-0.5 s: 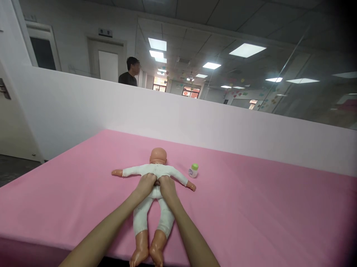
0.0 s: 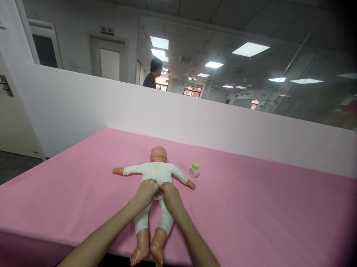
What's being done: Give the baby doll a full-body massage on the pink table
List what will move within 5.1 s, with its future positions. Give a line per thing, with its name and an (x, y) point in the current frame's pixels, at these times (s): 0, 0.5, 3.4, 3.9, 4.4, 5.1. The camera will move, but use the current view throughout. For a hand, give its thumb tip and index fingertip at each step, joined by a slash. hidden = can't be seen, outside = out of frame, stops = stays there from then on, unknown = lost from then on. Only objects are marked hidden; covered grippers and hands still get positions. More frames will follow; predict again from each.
right hand: (163, 191)/(158, 197) (165, 170)/(162, 171) (161, 181)/(159, 187) (163, 190)/(158, 194) (164, 168)/(161, 169) (162, 168)/(161, 171)

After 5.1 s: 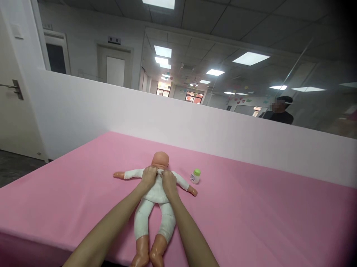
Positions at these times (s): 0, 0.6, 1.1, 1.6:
left hand: (154, 172)/(155, 176) (156, 177)/(157, 182) (155, 182)/(156, 187) (154, 184)/(155, 189)

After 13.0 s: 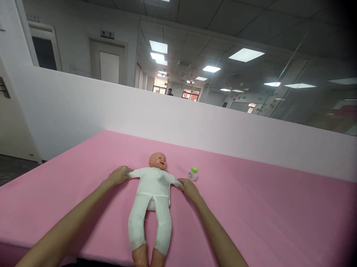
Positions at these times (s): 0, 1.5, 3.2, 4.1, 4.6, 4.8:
left hand: (133, 177)/(133, 176) (182, 160)/(185, 167) unknown
right hand: (177, 184)/(179, 188) (192, 168)/(188, 167) (144, 178)/(152, 161) (161, 178)/(162, 169) (166, 157)/(166, 156) (164, 156)/(162, 156)

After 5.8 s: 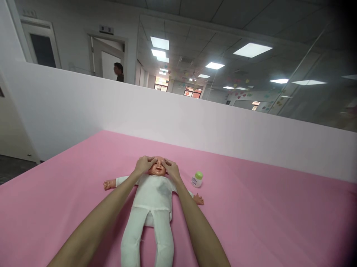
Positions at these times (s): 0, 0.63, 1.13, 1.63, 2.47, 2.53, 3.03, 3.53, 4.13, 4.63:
left hand: (157, 159)/(155, 165) (154, 159)/(155, 161) (158, 160)/(155, 161) (158, 165)/(155, 164) (152, 172)/(153, 160) (154, 173)/(154, 160) (154, 174)/(153, 162) (157, 174)/(152, 162) (151, 172)/(152, 162) (141, 172)/(142, 171)
right hand: (163, 161)/(161, 162) (164, 160)/(161, 162) (161, 161)/(161, 162) (160, 169)/(162, 159) (162, 175)/(163, 159) (161, 176)/(163, 159) (159, 176)/(163, 159) (157, 179)/(163, 159) (162, 175)/(163, 160) (174, 181)/(172, 175)

